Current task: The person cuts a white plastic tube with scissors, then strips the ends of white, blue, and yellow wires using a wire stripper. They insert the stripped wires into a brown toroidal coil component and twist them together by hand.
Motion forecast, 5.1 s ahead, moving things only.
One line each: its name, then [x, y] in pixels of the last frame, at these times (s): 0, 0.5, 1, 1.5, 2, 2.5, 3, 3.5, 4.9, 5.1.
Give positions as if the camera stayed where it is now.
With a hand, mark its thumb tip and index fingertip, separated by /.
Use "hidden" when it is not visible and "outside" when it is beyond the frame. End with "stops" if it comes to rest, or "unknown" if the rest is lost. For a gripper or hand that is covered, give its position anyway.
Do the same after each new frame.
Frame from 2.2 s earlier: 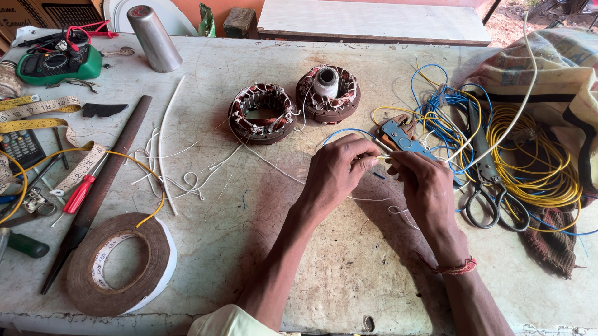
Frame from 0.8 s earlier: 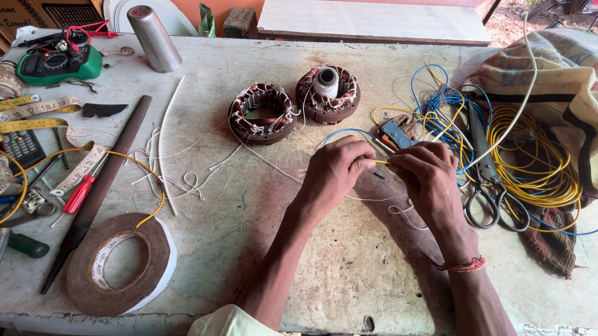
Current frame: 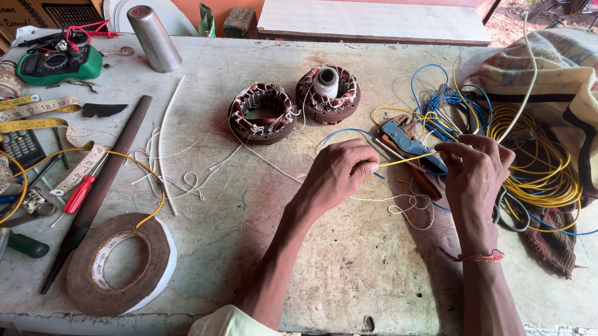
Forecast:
yellow lead wire: [407, 160] [392, 165] [389, 171] [378, 165] [368, 159] [374, 158] [379, 158] [379, 158] [365, 169] [361, 166]
white lead wire: [447, 129] [452, 126] [458, 154] [391, 164] [407, 156] [395, 158] [390, 154] stops
left hand: [377, 165]/[373, 164] [373, 166]/[367, 164] [381, 174]/[378, 168] [380, 160]/[369, 154] [363, 156]/[359, 155] [368, 168]/[364, 164] [372, 154]/[374, 149] [365, 150]/[364, 149] [356, 155]/[348, 159] [352, 145]/[344, 151]
right hand: [444, 154]/[439, 146] [407, 166]/[409, 154] [389, 175]/[388, 162] [408, 166]/[406, 157] [442, 154]/[447, 149] [419, 171]/[406, 151] [392, 171]/[391, 161] [389, 170]/[391, 163] [377, 178]/[378, 171] [375, 180]/[375, 174]

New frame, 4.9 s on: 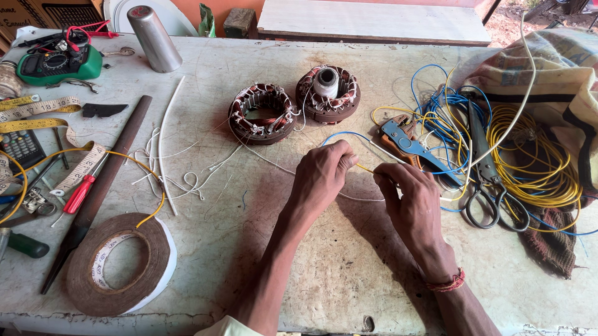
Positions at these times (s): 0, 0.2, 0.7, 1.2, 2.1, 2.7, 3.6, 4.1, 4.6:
yellow lead wire: [365, 169] [362, 165] [374, 167] [369, 168] [382, 160] [359, 173] [336, 167] [337, 166] [416, 209]
blue lead wire: [344, 133] [344, 133] [344, 133] [344, 133] [344, 133] [344, 133] [348, 130] [346, 132] [342, 156]
left hand: [357, 155]/[348, 159] [352, 144]/[344, 151] [362, 165]/[371, 155] [356, 165]/[363, 156] [313, 133]/[321, 132] [358, 153]/[360, 159] [318, 149]/[317, 150] [326, 146]/[326, 148] [341, 151]/[340, 152]
right hand: [377, 178]/[379, 171] [376, 180]/[376, 174] [384, 176]/[382, 166] [385, 178]/[382, 168] [390, 172]/[390, 169] [370, 183]/[367, 178] [376, 132]/[376, 132] [370, 142]/[374, 140] [341, 169]/[340, 149]

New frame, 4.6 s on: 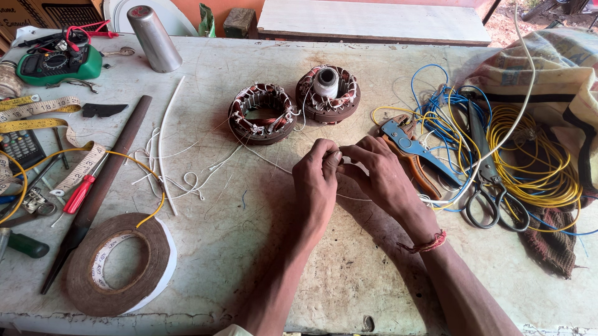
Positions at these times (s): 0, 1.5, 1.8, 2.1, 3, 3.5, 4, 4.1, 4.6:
blue lead wire: [341, 157] [307, 159] [316, 166] [313, 171] [294, 149] [305, 154] [327, 152] [321, 166] [322, 171]
left hand: [340, 152]/[339, 153] [295, 156]/[297, 156] [294, 159]/[291, 160] [248, 139]/[248, 138] [242, 151]/[239, 141] [264, 149]/[259, 135] [275, 97]/[271, 97] [273, 88]/[268, 91] [287, 143]/[299, 131]
right hand: [341, 169]/[339, 149] [311, 165]/[309, 164] [320, 173]/[314, 165] [320, 175]/[315, 167] [287, 152]/[282, 131] [293, 141]/[291, 132] [320, 136]/[321, 139] [313, 145]/[312, 144] [312, 143]/[313, 136]

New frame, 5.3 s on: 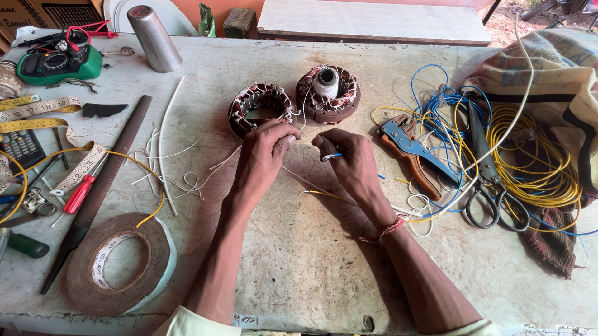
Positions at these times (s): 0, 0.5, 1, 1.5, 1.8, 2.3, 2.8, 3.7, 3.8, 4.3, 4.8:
brown toroidal stator coil: [262, 108] [264, 114] [264, 108] [286, 132] stops
blue lead wire: [334, 156] [343, 155] [346, 160] [346, 197] [349, 198] [345, 198] [346, 197] [290, 165] [289, 166] [293, 170] [303, 161]
left hand: [291, 139]/[298, 133] [238, 121]/[237, 104] [277, 136]/[279, 114] [290, 158]/[294, 129] [270, 178]/[267, 165] [289, 143]/[305, 148] [298, 155]/[306, 152] [298, 181]/[301, 171] [300, 183]/[303, 173] [295, 186]/[303, 180] [294, 183]/[301, 178]
right hand: [318, 140]/[318, 141] [324, 148]/[323, 150] [324, 154]/[322, 157] [319, 200]/[314, 196] [320, 193]/[316, 191] [328, 189]/[324, 183] [331, 194]/[324, 171] [304, 170]/[295, 158] [303, 171]/[293, 158] [302, 178]/[289, 164] [303, 167]/[295, 151]

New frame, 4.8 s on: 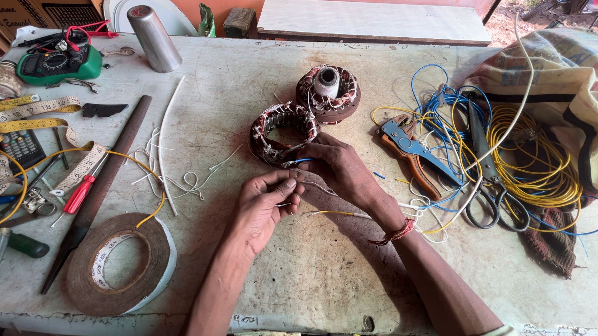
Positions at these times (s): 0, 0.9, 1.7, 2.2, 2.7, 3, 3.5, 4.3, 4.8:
left hand: [294, 183]/[301, 178] [294, 177]/[296, 176] [292, 177]/[291, 172] [292, 172]/[290, 167] [295, 174]/[292, 169] [286, 166]/[286, 162] [293, 171]/[292, 166] [297, 153]/[296, 153] [293, 158]/[295, 155]
right hand: [303, 167]/[295, 151] [304, 164]/[302, 151] [311, 163]/[307, 153] [313, 165]/[303, 157] [312, 167]/[305, 159] [317, 170]/[305, 160] [318, 166]/[307, 156] [311, 166]/[307, 158] [308, 164]/[306, 164]

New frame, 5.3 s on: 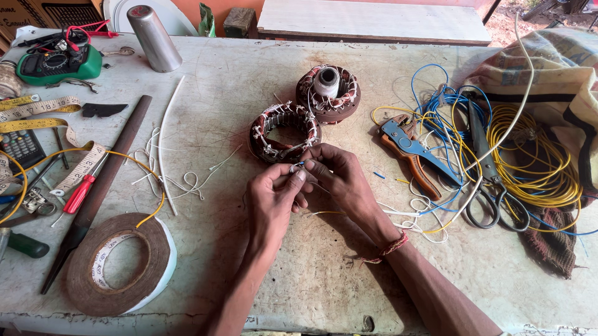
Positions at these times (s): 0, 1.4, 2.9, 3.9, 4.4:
left hand: [303, 174]/[307, 172] [284, 159]/[282, 153] [282, 161]/[281, 158] [296, 184]/[295, 180] [299, 186]/[299, 185]

